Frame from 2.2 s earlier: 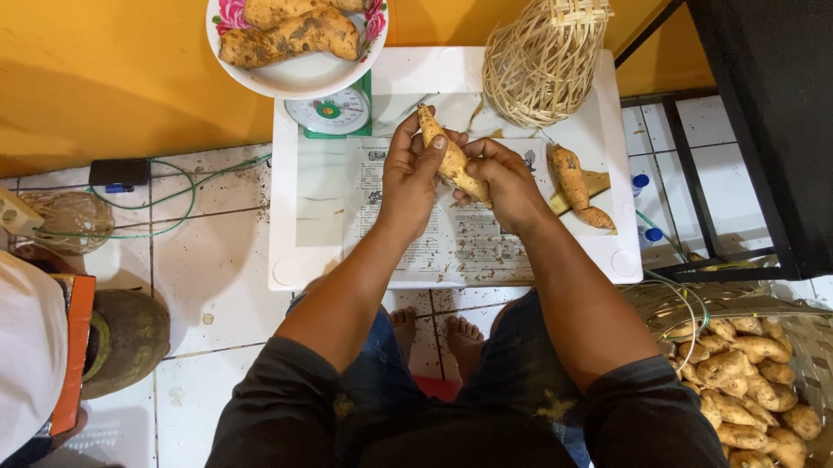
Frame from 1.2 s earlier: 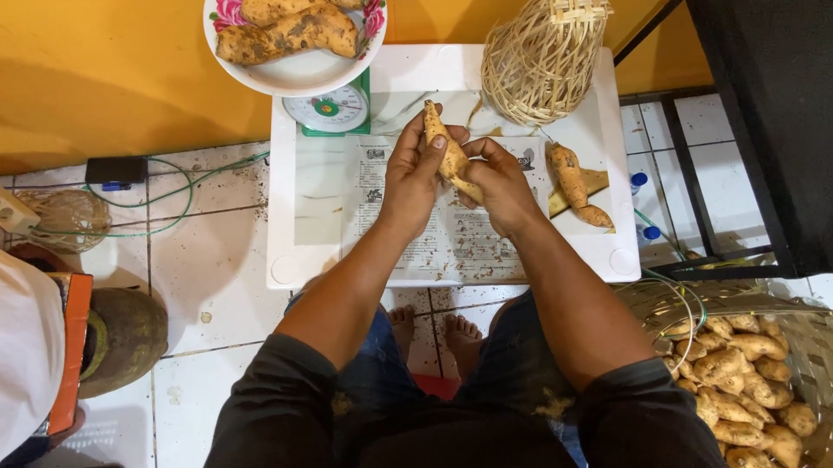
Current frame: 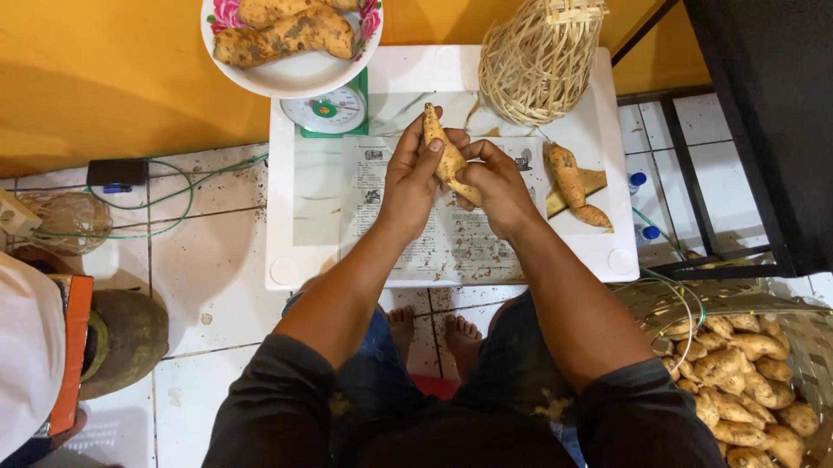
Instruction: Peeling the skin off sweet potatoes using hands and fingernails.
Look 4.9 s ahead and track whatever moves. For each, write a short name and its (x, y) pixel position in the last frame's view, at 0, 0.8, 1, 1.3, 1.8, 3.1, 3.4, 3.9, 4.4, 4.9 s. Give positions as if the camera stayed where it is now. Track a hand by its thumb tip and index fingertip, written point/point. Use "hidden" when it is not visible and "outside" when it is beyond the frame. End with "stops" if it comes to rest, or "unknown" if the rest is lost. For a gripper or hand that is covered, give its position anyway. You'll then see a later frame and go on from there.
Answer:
tapered yellow sweet potato: (449, 159) (448, 163) (444, 163) (450, 166) (445, 165) (426, 163) stops
left hand: (437, 144)/(435, 110) (429, 136)/(440, 113) (424, 135)/(436, 112) (433, 140)/(443, 116) (429, 138)/(435, 117) (395, 124)/(411, 113) (394, 125)/(411, 112) (400, 129)/(414, 110) (400, 126)/(404, 113) (401, 127)/(405, 114)
right hand: (461, 172)/(456, 156) (461, 175)/(446, 162) (463, 182)/(444, 161) (458, 175)/(447, 162) (459, 188)/(441, 167) (484, 148)/(478, 175) (452, 187)/(434, 171) (445, 170)/(433, 178) (452, 185)/(437, 167) (454, 177)/(441, 167)

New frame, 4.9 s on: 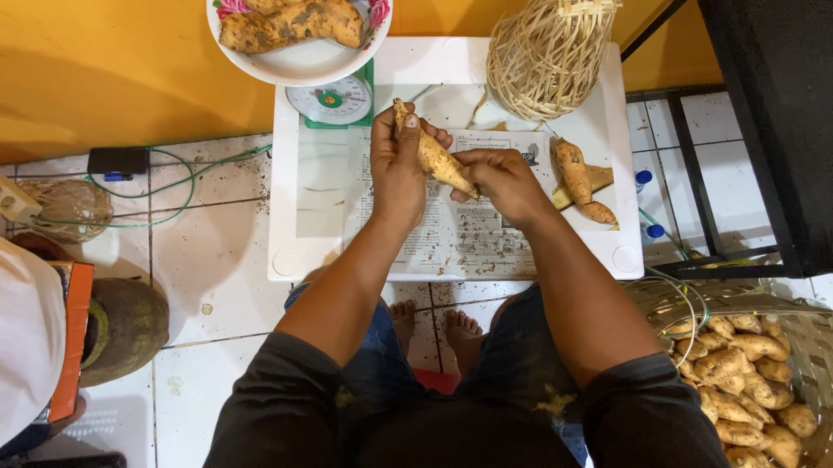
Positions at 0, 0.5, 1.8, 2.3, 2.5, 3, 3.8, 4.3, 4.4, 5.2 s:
left hand: (408, 121)/(412, 107) (403, 118)/(411, 108) (410, 124)/(423, 116) (405, 122)/(420, 112) (414, 125)/(429, 116) (410, 123)/(427, 115) (427, 128)/(440, 122) (419, 125)/(432, 120) stops
right hand: (461, 172)/(447, 162) (442, 175)/(441, 168) (453, 180)/(439, 172) (452, 177)/(437, 166) (456, 177)/(445, 170) (457, 175)/(443, 168) (456, 174)/(448, 176) (452, 174)/(444, 172) stops

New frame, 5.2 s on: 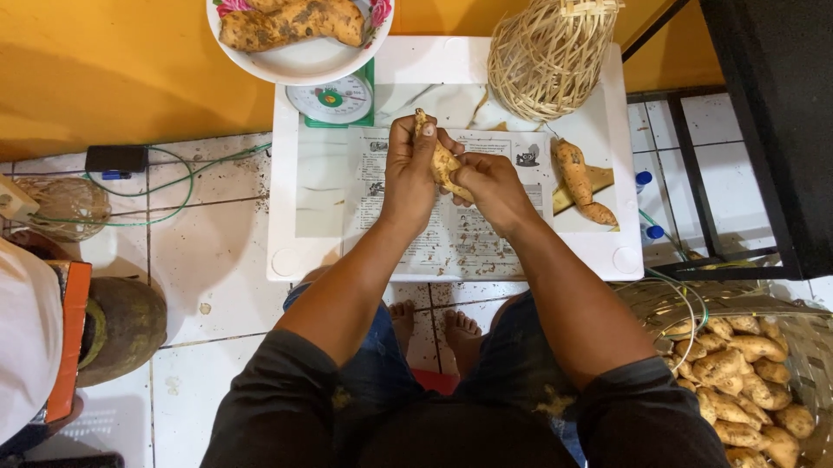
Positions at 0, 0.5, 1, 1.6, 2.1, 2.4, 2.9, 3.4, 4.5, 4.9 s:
left hand: (424, 127)/(433, 124) (414, 120)/(422, 120) (418, 123)/(425, 123) (421, 124)/(426, 126) (435, 129)/(437, 131) (411, 120)/(414, 124) (415, 121)/(415, 128) (423, 125)/(420, 131) (407, 119)/(428, 129) (408, 122)/(424, 128)
right hand: (447, 174)/(442, 174) (492, 152)/(486, 150) (447, 176)/(439, 156) (454, 166)/(449, 163) (450, 146)/(445, 151) (493, 153)/(481, 160) (450, 177)/(440, 155) (445, 161)/(450, 167) (484, 155)/(474, 163) (451, 177)/(442, 164)

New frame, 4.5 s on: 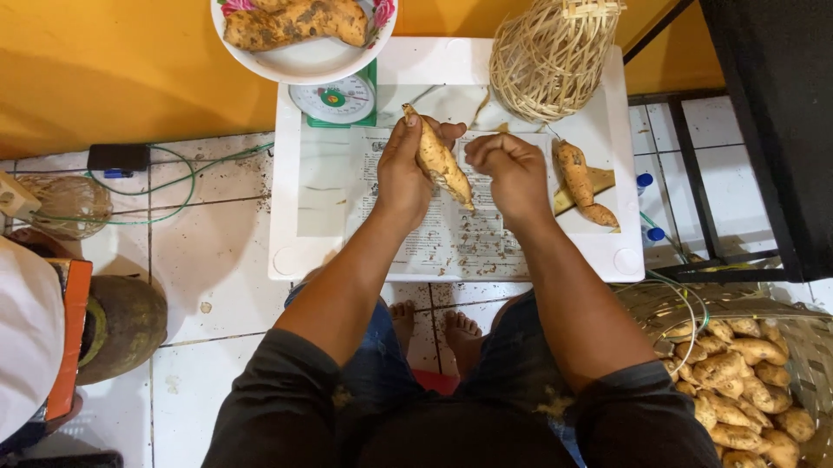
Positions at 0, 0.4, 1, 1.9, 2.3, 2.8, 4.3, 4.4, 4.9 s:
left hand: (410, 118)/(432, 129) (411, 121)/(427, 127) (413, 120)/(429, 124) (416, 123)/(429, 127) (424, 125)/(439, 128) (422, 128)/(439, 131) (434, 126)/(454, 134) (425, 124)/(449, 134) (430, 129)/(448, 136)
right hand: (487, 155)/(477, 163) (454, 177)/(445, 164) (454, 162)/(441, 159) (452, 175)/(444, 170) (445, 152)/(437, 158) (452, 172)/(446, 168) (447, 151)/(437, 153) (457, 150)/(440, 151) (448, 151)/(443, 150)

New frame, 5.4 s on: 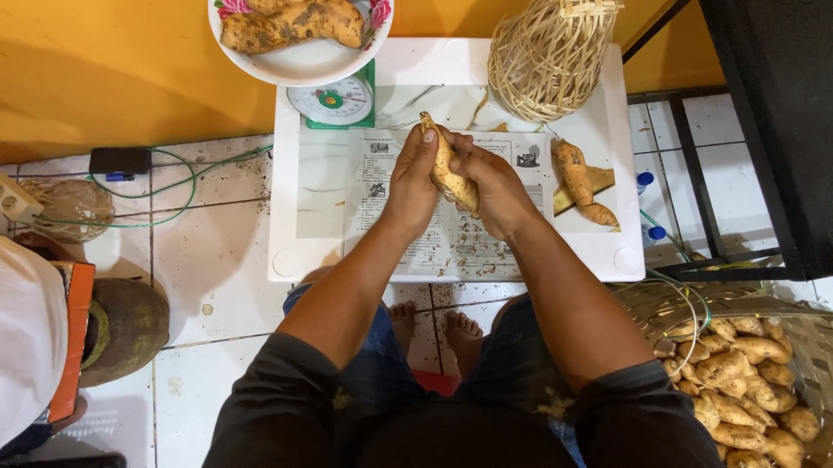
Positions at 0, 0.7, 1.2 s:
tapered yellow sweet potato: (448, 165) (428, 163) (439, 162)
left hand: (428, 131)/(449, 140) (388, 115)/(408, 129) (418, 122)/(427, 128)
right hand: (446, 154)/(433, 144) (465, 172)/(441, 166) (448, 176)/(439, 173)

